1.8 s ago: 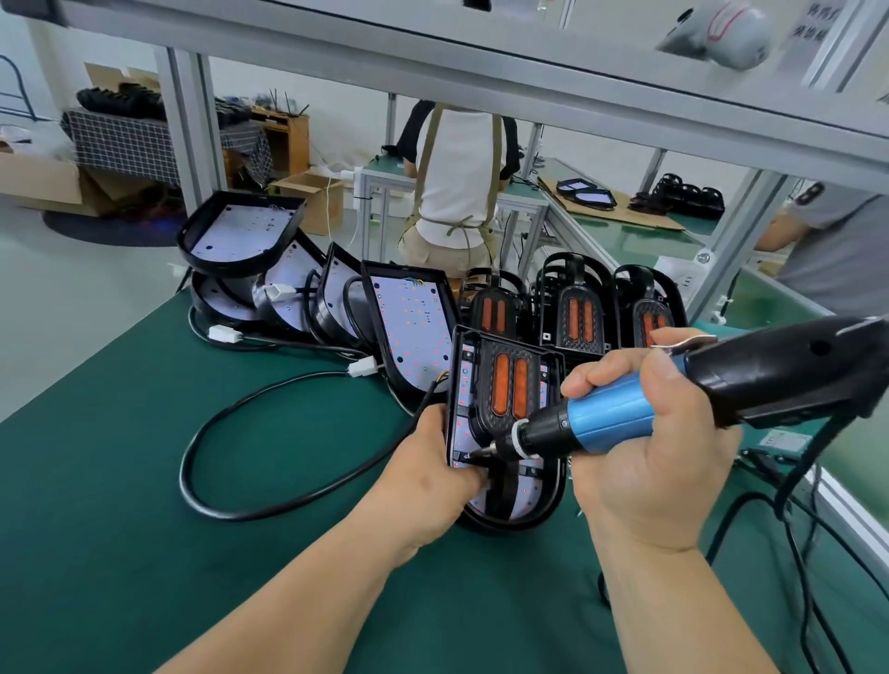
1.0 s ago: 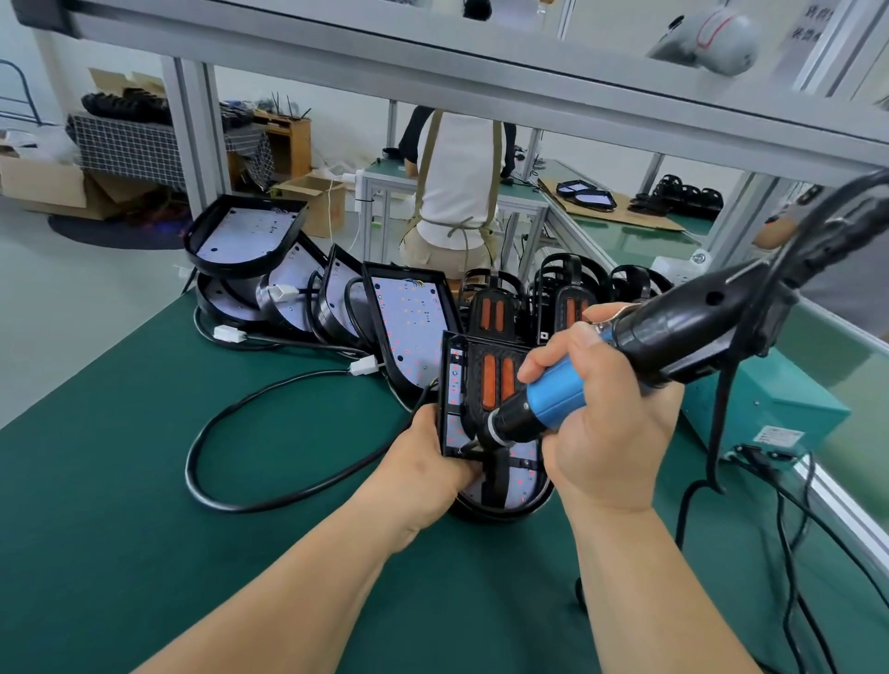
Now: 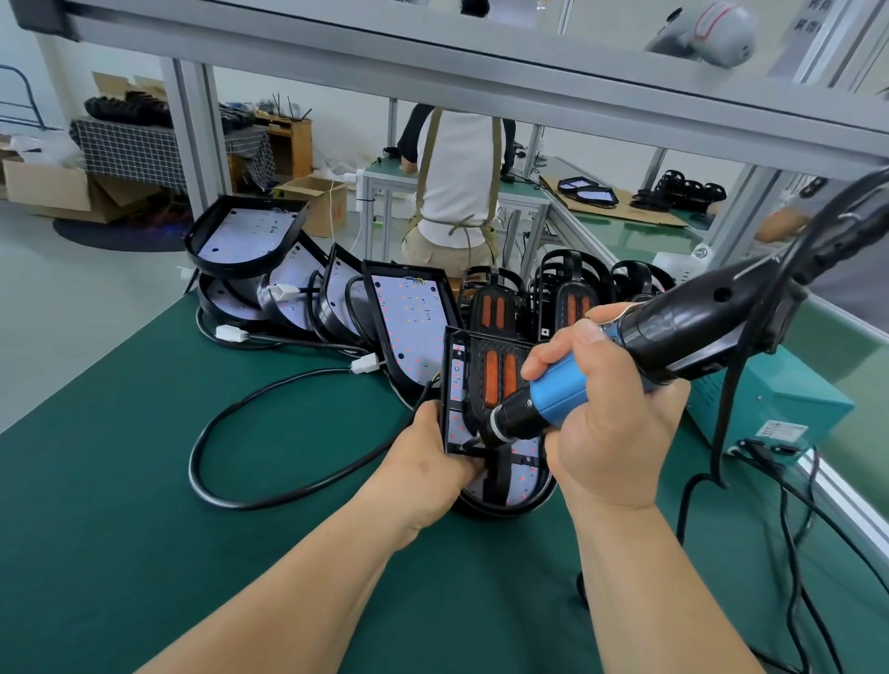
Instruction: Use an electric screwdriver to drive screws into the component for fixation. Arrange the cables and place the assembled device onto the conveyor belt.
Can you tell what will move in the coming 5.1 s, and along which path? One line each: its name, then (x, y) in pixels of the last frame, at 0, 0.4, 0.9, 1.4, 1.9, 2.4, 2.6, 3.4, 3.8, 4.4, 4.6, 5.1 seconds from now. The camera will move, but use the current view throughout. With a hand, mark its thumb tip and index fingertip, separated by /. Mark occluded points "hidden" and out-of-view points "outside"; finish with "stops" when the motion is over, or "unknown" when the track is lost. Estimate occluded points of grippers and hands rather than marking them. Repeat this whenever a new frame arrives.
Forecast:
blue and black electric screwdriver: (621, 354) (614, 356) (626, 362) (638, 353) (561, 430) (536, 427) (542, 426) (533, 451) stops
assembled tail light with cable: (500, 418) (499, 417) (502, 417) (487, 414) (448, 417) (444, 402) (442, 401) (467, 395) (466, 399) (401, 345) (339, 366) (363, 342)
left hand: (480, 465)/(471, 420) (477, 467)/(471, 420) (483, 467)/(474, 417) (481, 460)/(460, 416) (432, 451)/(425, 416) (400, 382)/(411, 382) (390, 377)/(411, 386) (288, 350)/(272, 337) (228, 369)/(215, 371) (368, 267)/(374, 284) (345, 276)/(363, 285) (324, 257)/(349, 268)
right hand: (576, 329)/(588, 325) (565, 328)/(575, 333) (590, 335)/(602, 324) (635, 284)/(645, 314) (544, 380)/(555, 393) (534, 406)/(534, 406) (553, 417)/(554, 418) (522, 373)/(511, 370) (521, 374)/(513, 365) (474, 308)/(439, 297) (469, 257)/(448, 236) (531, 189)/(505, 213)

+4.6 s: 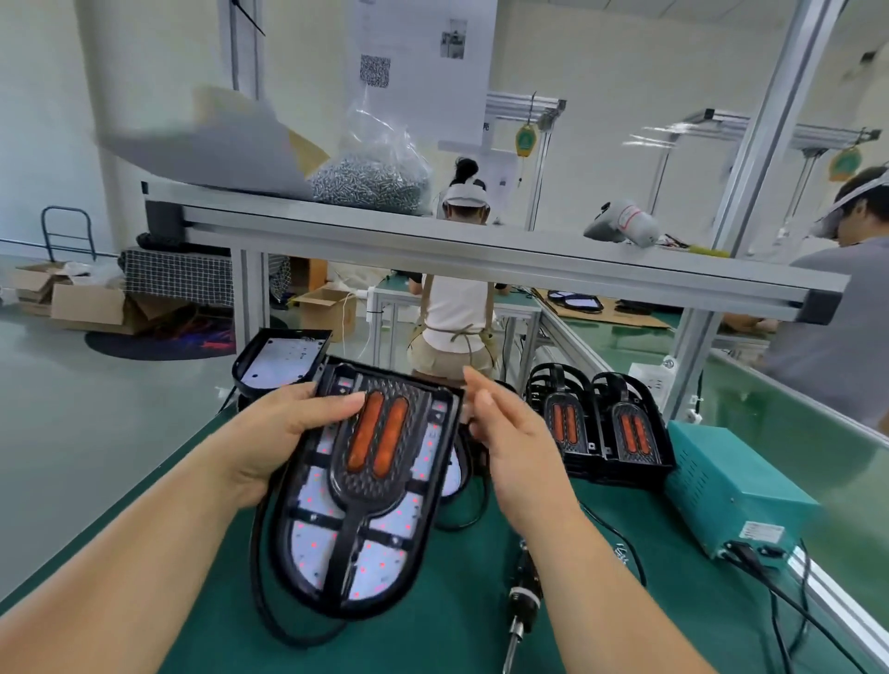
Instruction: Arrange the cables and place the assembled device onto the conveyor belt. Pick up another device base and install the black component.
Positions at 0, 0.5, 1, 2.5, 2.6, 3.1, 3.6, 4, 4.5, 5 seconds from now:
assembled tail light with cable: (365, 482) (381, 458) (442, 415) hidden hidden hidden hidden hidden hidden hidden
black lamp base with white LED board and cable: (453, 466) (453, 466) (453, 466) (453, 466) (453, 466) (453, 466) (453, 466) (453, 466) (453, 466) (424, 436)
left hand: (373, 412)/(383, 414) (354, 392)/(370, 395) (384, 386)/(403, 390) unknown
right hand: (464, 390)/(448, 374) (510, 333)/(491, 351) (530, 410)/(458, 398) unknown

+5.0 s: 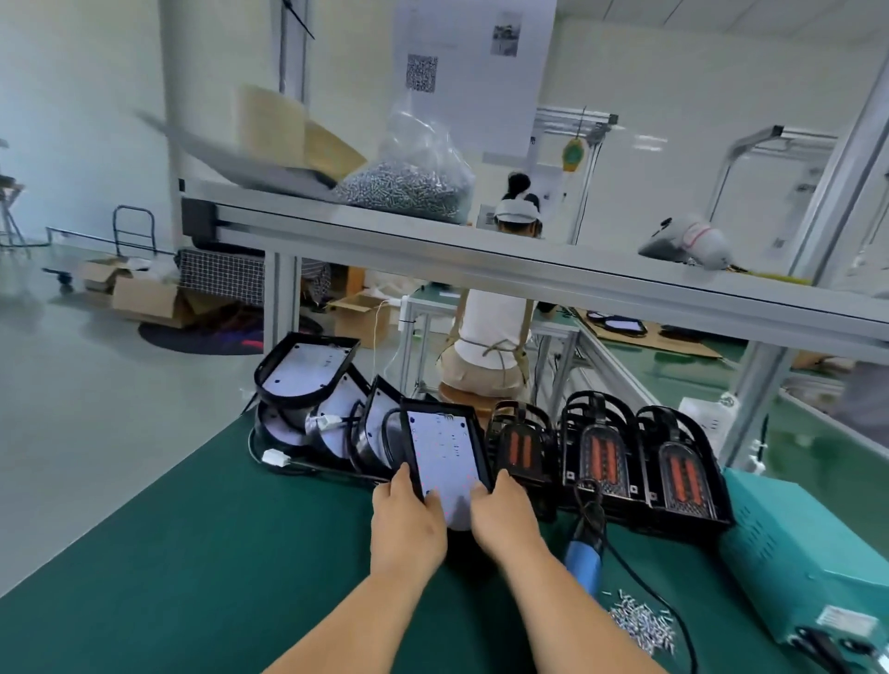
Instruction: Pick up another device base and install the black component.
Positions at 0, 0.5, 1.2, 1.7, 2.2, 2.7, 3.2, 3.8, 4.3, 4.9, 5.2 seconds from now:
black lamp base with white LED board and cable: (446, 463) (453, 464) (447, 501) (429, 610) (422, 596) (412, 624) (400, 673) outside outside outside outside
left hand: (431, 486)/(401, 461) (420, 491)/(430, 458) (440, 440)/(462, 466) (315, 378)/(330, 382) (403, 465)/(424, 480) (297, 389)/(308, 404) (354, 434)/(341, 441) (354, 509)/(335, 570) (370, 504)/(358, 548) (373, 500)/(364, 535) (379, 498)/(369, 531)
right hand: (477, 477)/(503, 466) (497, 453)/(501, 449) (485, 455)/(461, 464) (449, 531)/(436, 561) (445, 524)/(423, 549) (450, 549)/(471, 581) (460, 614)/(469, 648) (458, 633)/(461, 607) (506, 477)/(524, 469) (505, 487)/(505, 458) (523, 486)/(519, 458)

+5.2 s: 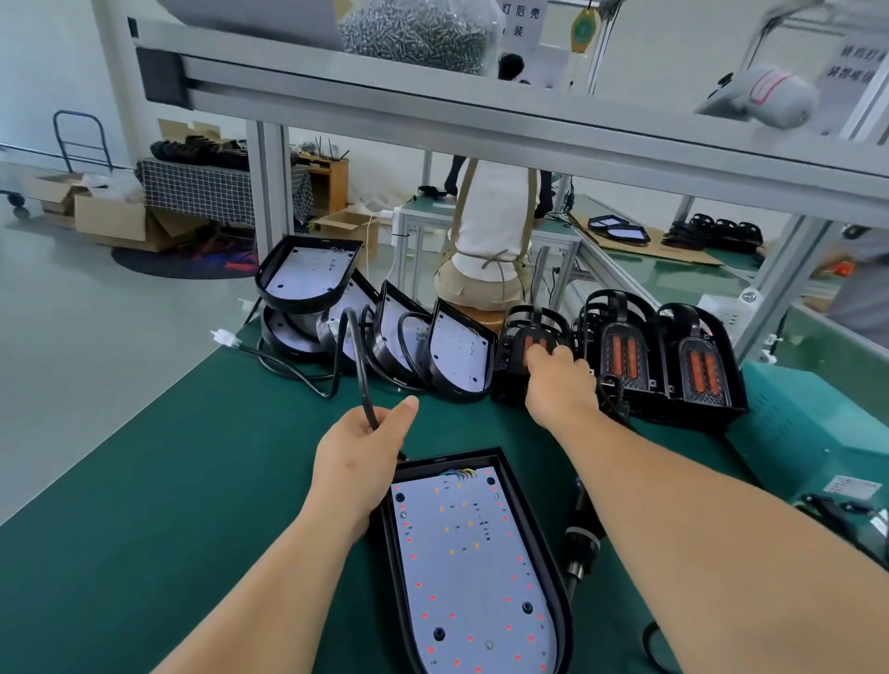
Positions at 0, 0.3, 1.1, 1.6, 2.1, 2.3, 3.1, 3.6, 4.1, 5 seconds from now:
black lamp base with white LED board and cable: (474, 570) (473, 568) (473, 578) (473, 578) (466, 565) (448, 521) (445, 508) (444, 507) (448, 475) (459, 447)
black insert frame with orange reflectors: (536, 347) (526, 347) (446, 383) (433, 413) (478, 424) (468, 454) (445, 474) (446, 476) (447, 457) (459, 430)
left hand: (408, 394)/(398, 427) (405, 396)/(396, 427) (392, 378)/(419, 384) (360, 367)/(407, 382) (405, 491)/(422, 474) (390, 418)/(402, 438) (362, 414)/(407, 422) (391, 410)/(409, 416) (388, 389)/(408, 398) (405, 406)/(434, 418)
right hand: (543, 384)/(538, 358) (538, 378)/(522, 347) (465, 449)/(463, 454) (452, 438)/(405, 362) (440, 425)/(473, 349) (427, 426)/(485, 374) (404, 452)/(472, 404) (400, 460)/(460, 429) (496, 392)/(481, 435) (512, 398)/(476, 419)

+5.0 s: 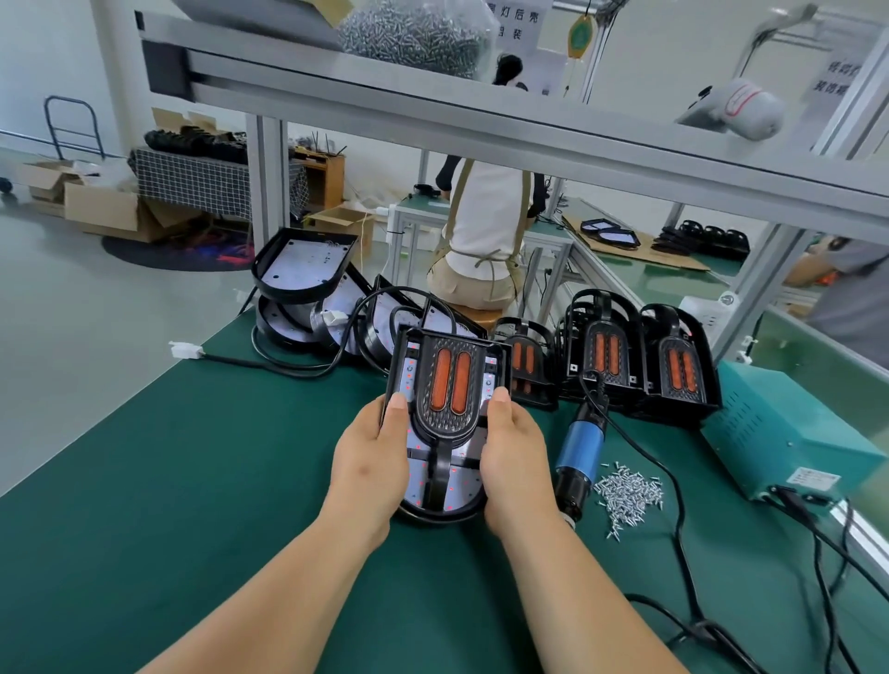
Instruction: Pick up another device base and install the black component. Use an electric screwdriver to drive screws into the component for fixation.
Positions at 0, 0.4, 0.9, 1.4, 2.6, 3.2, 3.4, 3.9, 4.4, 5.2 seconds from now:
blue and black electric screwdriver: (579, 459) (579, 459) (579, 459) (579, 459) (579, 459) (576, 457) (586, 447) (676, 439) (714, 481) (753, 503)
black lamp base with white LED board and cable: (444, 431) (421, 409) (419, 421) (452, 471) (431, 458) (454, 482) (454, 482) (455, 485) (465, 492) (495, 481)
black insert frame with orange reflectors: (446, 417) (420, 397) (418, 406) (453, 456) (430, 442) (455, 467) (454, 468) (455, 470) (465, 477) (470, 468)
left hand: (394, 393)/(422, 405) (381, 388)/(399, 395) (419, 409)/(403, 398) (442, 404)/(443, 421) (431, 437)/(428, 424) (459, 458)/(444, 452) (464, 457)/(438, 451) (458, 457)/(422, 438) (460, 473)/(430, 448) (577, 475)/(593, 490)
right hand: (497, 388)/(462, 407) (423, 439)/(448, 418) (417, 448)/(422, 420) (459, 415)/(459, 410) (423, 475)/(429, 435) (539, 447)/(594, 455) (559, 445)/(587, 457) (678, 389)/(667, 409) (726, 436)/(714, 454) (768, 461)/(750, 469)

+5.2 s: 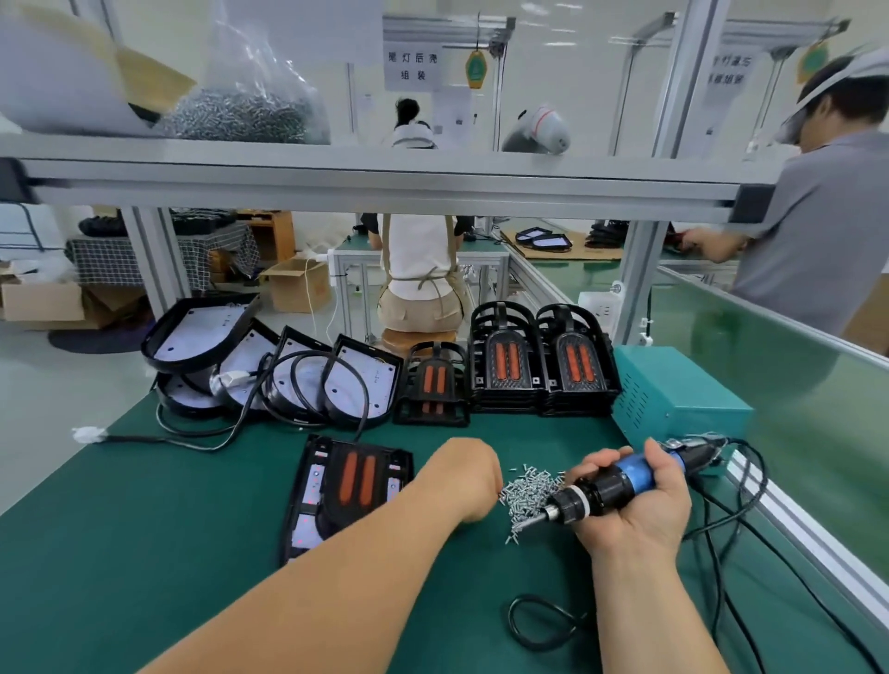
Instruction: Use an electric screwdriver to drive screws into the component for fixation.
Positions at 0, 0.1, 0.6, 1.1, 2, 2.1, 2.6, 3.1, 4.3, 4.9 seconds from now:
blue and black electric screwdriver: (628, 479) (628, 477) (630, 475) (656, 471) (666, 469) (667, 469) (661, 461) (628, 418) (583, 409) (482, 376)
black lamp base with white LED board and cable: (344, 507) (344, 507) (344, 507) (344, 507) (344, 507) (344, 507) (344, 507) (344, 507) (347, 525) (343, 524)
small silver screw: hidden hidden hidden (504, 482) (516, 481) (517, 482) (526, 478) hidden (431, 467) (382, 464)
left hand: (481, 486)/(498, 497) (487, 484)/(502, 488) (490, 494)/(491, 497) (497, 461)/(501, 467) (511, 470)/(516, 493) (508, 468)/(515, 495) (524, 468)/(525, 480) (489, 449)/(493, 454) (368, 503)/(358, 502) (356, 510)/(350, 461)
right hand: (638, 436)/(623, 448) (642, 434)/(626, 447) (644, 432)/(630, 446) (674, 431)/(660, 446) (685, 429)/(669, 445) (682, 429)/(669, 445) (672, 419)/(657, 435) (676, 403)/(635, 385) (587, 360)/(586, 370) (473, 340)/(486, 354)

